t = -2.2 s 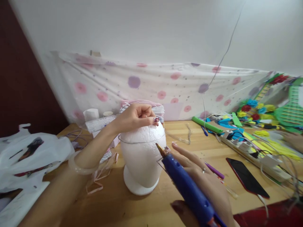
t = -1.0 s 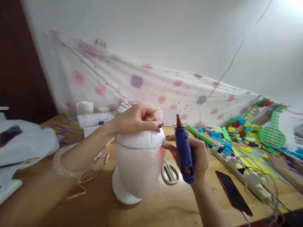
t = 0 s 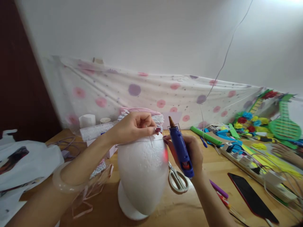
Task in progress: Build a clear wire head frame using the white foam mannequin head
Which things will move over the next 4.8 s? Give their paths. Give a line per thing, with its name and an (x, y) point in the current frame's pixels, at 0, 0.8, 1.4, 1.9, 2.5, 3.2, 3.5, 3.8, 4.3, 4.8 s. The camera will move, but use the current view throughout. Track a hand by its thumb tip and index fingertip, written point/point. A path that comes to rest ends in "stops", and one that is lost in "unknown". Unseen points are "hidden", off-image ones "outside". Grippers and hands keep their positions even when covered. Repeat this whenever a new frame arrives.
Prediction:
blue hot glue gun: (180, 150) (211, 165) (200, 165) (201, 166) (194, 172) (204, 167) (206, 164) (214, 163) (209, 155) (196, 151)
white foam mannequin head: (142, 172) (141, 167) (140, 166) (140, 165) (140, 165) (141, 162) (140, 161) (141, 160) (139, 161) (139, 162)
left hand: (156, 130)/(140, 128) (153, 125)/(140, 123) (155, 123)/(141, 122) (154, 125)/(142, 123) stops
right hand: (169, 145)/(170, 138) (189, 159)/(186, 161) (185, 165)/(181, 173) (180, 158)/(180, 167) (185, 172)/(175, 169) (179, 165)/(185, 182) (187, 183)/(183, 173) (204, 165)/(196, 173) (198, 154)/(190, 167) (180, 151)/(181, 161)

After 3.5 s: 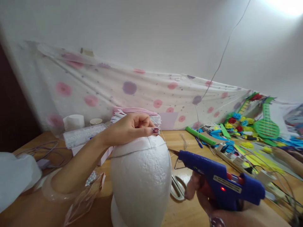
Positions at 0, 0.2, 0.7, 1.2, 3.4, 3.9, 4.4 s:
blue hot glue gun: (222, 181) (231, 179) (224, 168) (212, 166) hidden (211, 165) hidden
right hand: (203, 209)/(192, 190) (221, 183)/(206, 189) (212, 168)/(198, 181) (192, 167)/(190, 176) unknown

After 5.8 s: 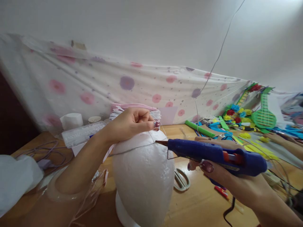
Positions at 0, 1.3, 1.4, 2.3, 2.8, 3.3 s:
blue hot glue gun: (215, 156) (217, 158) (218, 158) (221, 157) (217, 156) (222, 168)
right hand: (195, 161)/(192, 162) (195, 164)/(194, 148) unknown

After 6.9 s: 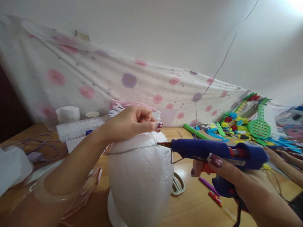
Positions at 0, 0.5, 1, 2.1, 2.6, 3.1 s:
white foam mannequin head: (141, 178) (142, 178) (142, 179) (142, 179) (145, 172) (148, 169)
right hand: (203, 157)/(199, 172) (201, 138)/(195, 167) unknown

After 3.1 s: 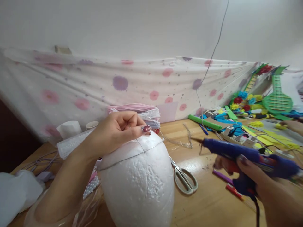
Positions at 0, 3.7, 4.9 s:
white foam mannequin head: (138, 183) (137, 168) (133, 187)
left hand: (148, 128)/(126, 133) (149, 131)/(123, 131) (151, 127)/(138, 134)

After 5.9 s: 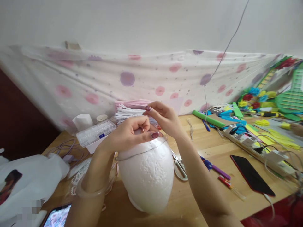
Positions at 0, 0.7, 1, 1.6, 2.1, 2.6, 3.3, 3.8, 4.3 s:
white foam mannequin head: (146, 170) (147, 166) (148, 163) (148, 164) (148, 167) (148, 167) (147, 168) (156, 170) (153, 175)
right hand: (147, 108)/(146, 112) (175, 147)/(174, 145) (172, 174)/(177, 138) (159, 174)/(175, 139) (150, 181)/(170, 142) (148, 182)/(167, 141) (154, 183)/(168, 143) (168, 192)/(176, 156) (169, 190)/(172, 158)

